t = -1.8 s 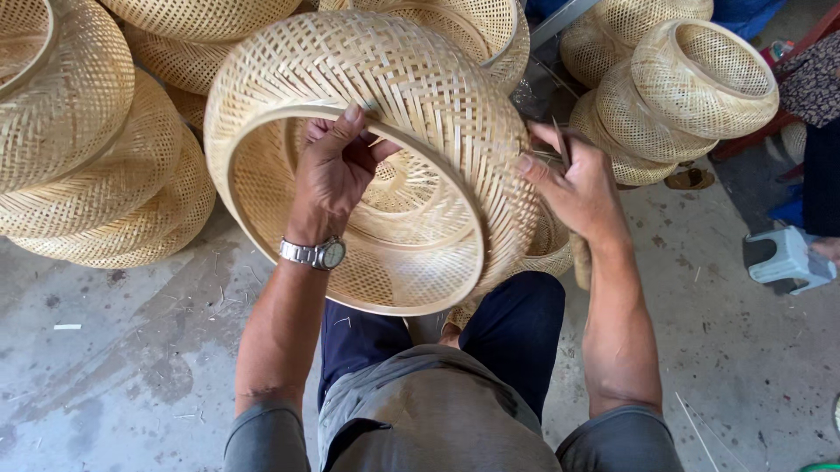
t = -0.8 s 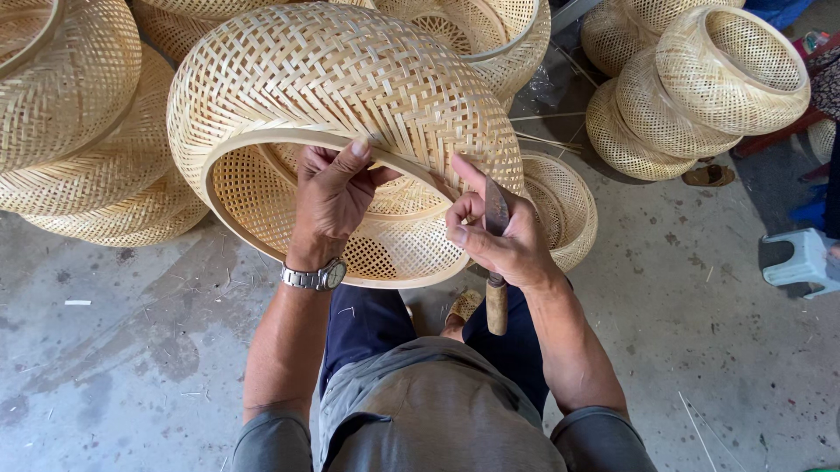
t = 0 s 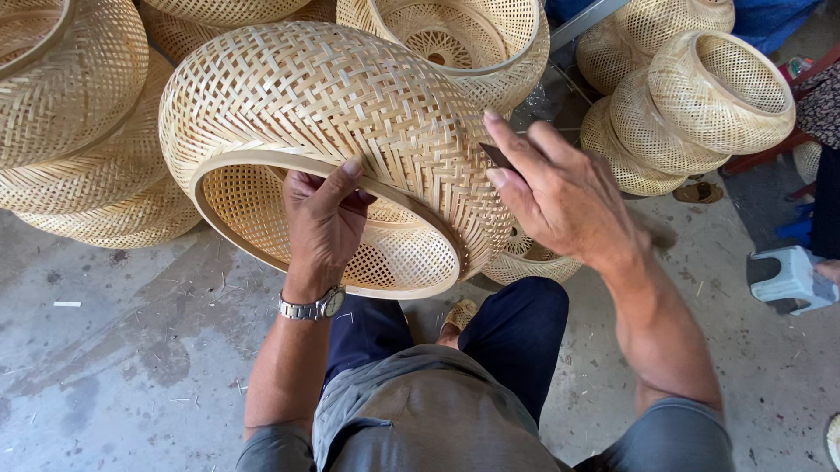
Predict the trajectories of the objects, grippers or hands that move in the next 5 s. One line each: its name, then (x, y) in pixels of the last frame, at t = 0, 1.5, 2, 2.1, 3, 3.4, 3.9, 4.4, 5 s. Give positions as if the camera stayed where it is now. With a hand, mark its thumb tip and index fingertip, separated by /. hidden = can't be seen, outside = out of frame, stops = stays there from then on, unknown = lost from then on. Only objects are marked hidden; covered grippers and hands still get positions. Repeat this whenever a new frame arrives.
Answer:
knife with wooden handle: (571, 197) (578, 152) (580, 162) (581, 161) (559, 211) (557, 221) (555, 216) (548, 177) (488, 187)
left hand: (351, 159)/(345, 143) (342, 162)/(336, 149) (345, 157)/(342, 144) (346, 158)/(342, 144) (348, 162)/(344, 145) (348, 158)/(344, 142) (328, 147)/(321, 134) (339, 154)/(333, 138) (361, 160)/(355, 145)
right hand: (494, 179)/(491, 118) (455, 157)/(420, 119) (465, 182)/(423, 128) (463, 182)/(423, 128) (464, 179)/(424, 150) (461, 207)/(426, 181) (470, 201)/(445, 176) (468, 161)/(499, 103) (441, 181)/(479, 110)

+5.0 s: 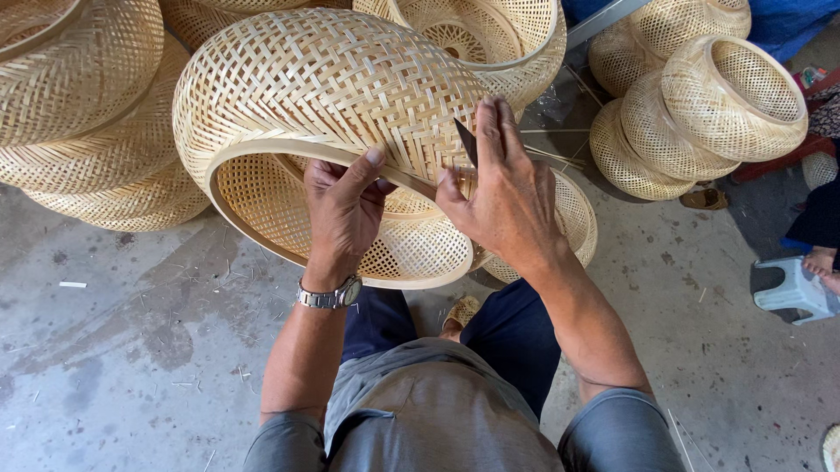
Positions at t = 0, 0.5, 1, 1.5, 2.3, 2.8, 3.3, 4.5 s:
round woven bamboo lampshade: (344, 144) (355, 149) (363, 137) (355, 139) (354, 143) (349, 145) (349, 146) (417, 159)
knife with wooden handle: (499, 184) (511, 187) (547, 223) (534, 182) (561, 215) (566, 194) (539, 194) (605, 220)
left hand: (373, 153)/(367, 138) (303, 148)/(312, 153) (350, 121)/(349, 108) (397, 165)/(399, 151) (358, 152)/(364, 150) (356, 153)/(368, 147) (359, 155)/(368, 152) (362, 147)/(367, 144)
right hand: (451, 177)/(493, 106) (470, 182)/(509, 112) (498, 197)/(527, 156) (467, 175)/(518, 110) (469, 203)/(471, 143) (448, 200)/(420, 144) (449, 166)/(434, 133) (547, 197)/(571, 131)

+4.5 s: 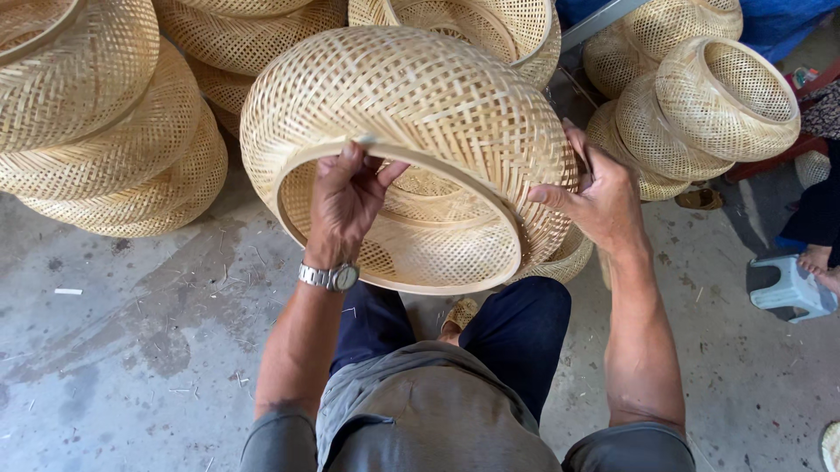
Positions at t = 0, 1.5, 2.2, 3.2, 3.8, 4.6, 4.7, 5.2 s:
round woven bamboo lampshade: (408, 157) (355, 146) (368, 154) (361, 150) stops
knife with wooden handle: (593, 216) (534, 201) (537, 201) (507, 239) (514, 237) (532, 214) (516, 217) (489, 225)
left hand: (354, 147)/(358, 144) (400, 173)/(410, 166) (366, 167)/(369, 162) (348, 162)/(352, 162) (345, 162)/(348, 162) (349, 161)/(353, 162) (354, 163)/(356, 162) (357, 167)/(362, 158)
right hand: (536, 194)/(559, 129) (474, 187)/(523, 120) (470, 192)/(525, 120) (459, 227)/(459, 180) (469, 219)/(473, 168) (485, 180)/(501, 137) (461, 193)/(466, 154) (436, 217)/(438, 158)

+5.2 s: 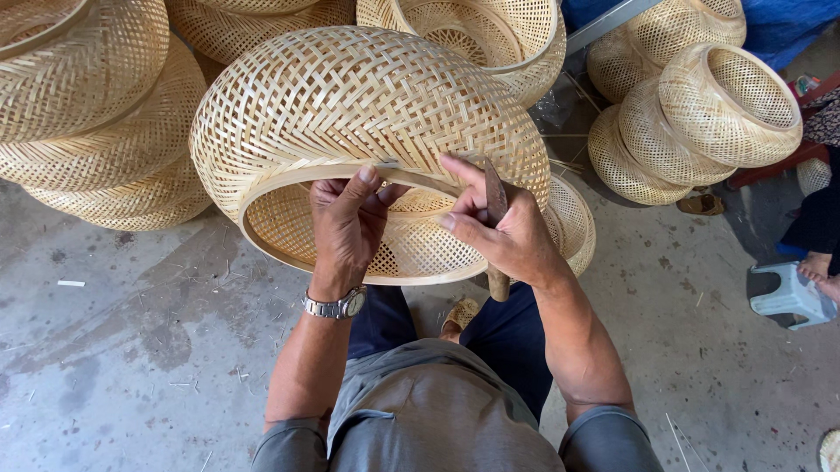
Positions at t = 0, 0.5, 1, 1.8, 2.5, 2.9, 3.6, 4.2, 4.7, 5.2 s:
round woven bamboo lampshade: (369, 153) (370, 155) (367, 159) (375, 165) (375, 166) (394, 164) (388, 142) (355, 152) stops
knife with wooden handle: (497, 231) (504, 231) (514, 159) (523, 168) (540, 176) (581, 158) (585, 227) (573, 240) (524, 206) (526, 197)
left hand: (366, 170)/(371, 161) (366, 170)/(372, 165) (366, 172)/(372, 170) (367, 184)/(374, 181) (372, 185)/(380, 180) (342, 198)/(347, 177) (400, 119)/(408, 118) (402, 181)/(410, 169) (422, 199)/(426, 182) (437, 210)/(443, 193)
right hand: (445, 222)/(448, 163) (447, 223)/(447, 169) (448, 151)/(447, 140) (441, 164)/(446, 142) (458, 156)/(470, 117) (516, 152)/(524, 98) (547, 192)/(542, 178) (552, 195)/(549, 169) (462, 190)/(516, 124) (453, 196)/(514, 122)

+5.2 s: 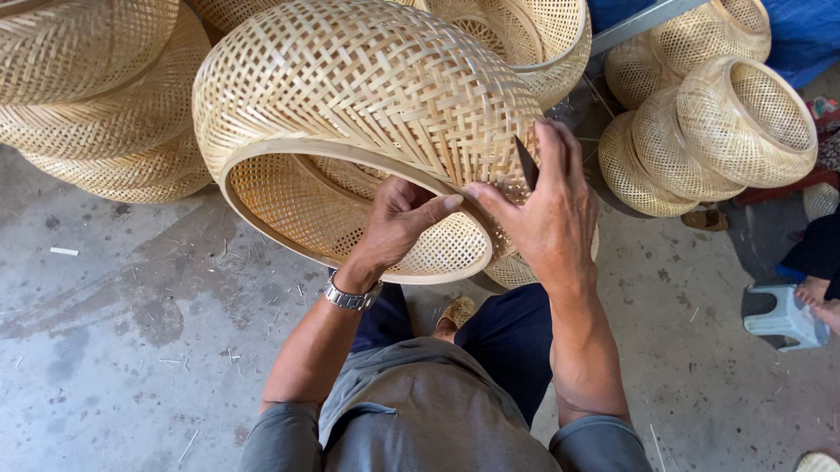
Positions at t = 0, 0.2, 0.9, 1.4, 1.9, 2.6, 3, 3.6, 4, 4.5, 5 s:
round woven bamboo lampshade: (370, 136) (373, 139) (378, 141) (375, 147) (375, 148) (381, 148) (385, 147) (387, 147) (385, 144) (380, 143) (377, 145)
knife with wooden handle: (545, 197) (544, 201) (543, 216) (529, 248) (523, 254) (552, 257) (491, 252) (489, 255) (490, 259) (492, 265) (495, 264)
left hand: (452, 203)/(459, 186) (448, 189)/(461, 190) (420, 179)/(415, 162) (417, 199)/(347, 156) (405, 200)/(355, 164) (400, 182)/(392, 164) (404, 186)/(414, 171) (408, 187)/(418, 172) (407, 184)/(417, 170) (398, 184)/(410, 170) (428, 186)/(423, 171)
right hand: (469, 190)/(539, 119) (471, 194)/(540, 124) (471, 204)/(546, 133) (455, 223)/(537, 161) (449, 229)/(530, 170) (485, 228)/(536, 175) (448, 236)/(452, 171) (446, 235)/(459, 170) (447, 241)/(453, 177) (449, 251)/(448, 186) (451, 254)/(444, 189)

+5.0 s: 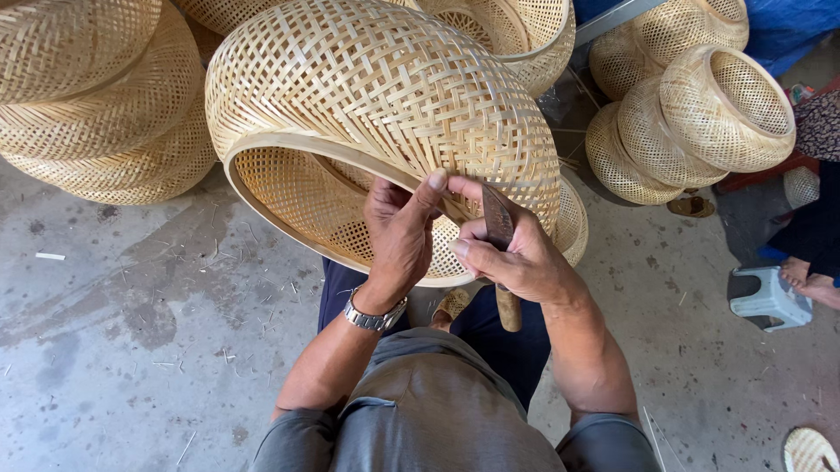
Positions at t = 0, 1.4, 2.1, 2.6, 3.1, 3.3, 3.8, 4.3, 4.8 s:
round woven bamboo lampshade: (382, 138) (378, 151) (395, 160) (397, 161) (397, 159) (394, 158) (398, 157) (403, 153) (402, 151)
knife with wooden handle: (501, 257) (570, 132) (545, 142) (546, 147) (548, 150) (548, 153) (575, 154) (578, 151) (568, 157)
left hand: (433, 180)/(428, 165) (432, 187)/(433, 170) (449, 225)/(435, 176) (444, 222)/(436, 177) (444, 216)/(435, 172) (437, 216)/(425, 169) (441, 208)/(434, 174) (427, 183)/(427, 160) (455, 203)/(428, 157)
right hand: (458, 247)/(449, 182) (466, 195)/(432, 162) (468, 236)/(446, 183) (464, 233)/(444, 184) (465, 230)/(447, 188) (466, 226)/(443, 186) (478, 187)/(473, 135) (495, 166)/(507, 87) (463, 181)/(461, 138)

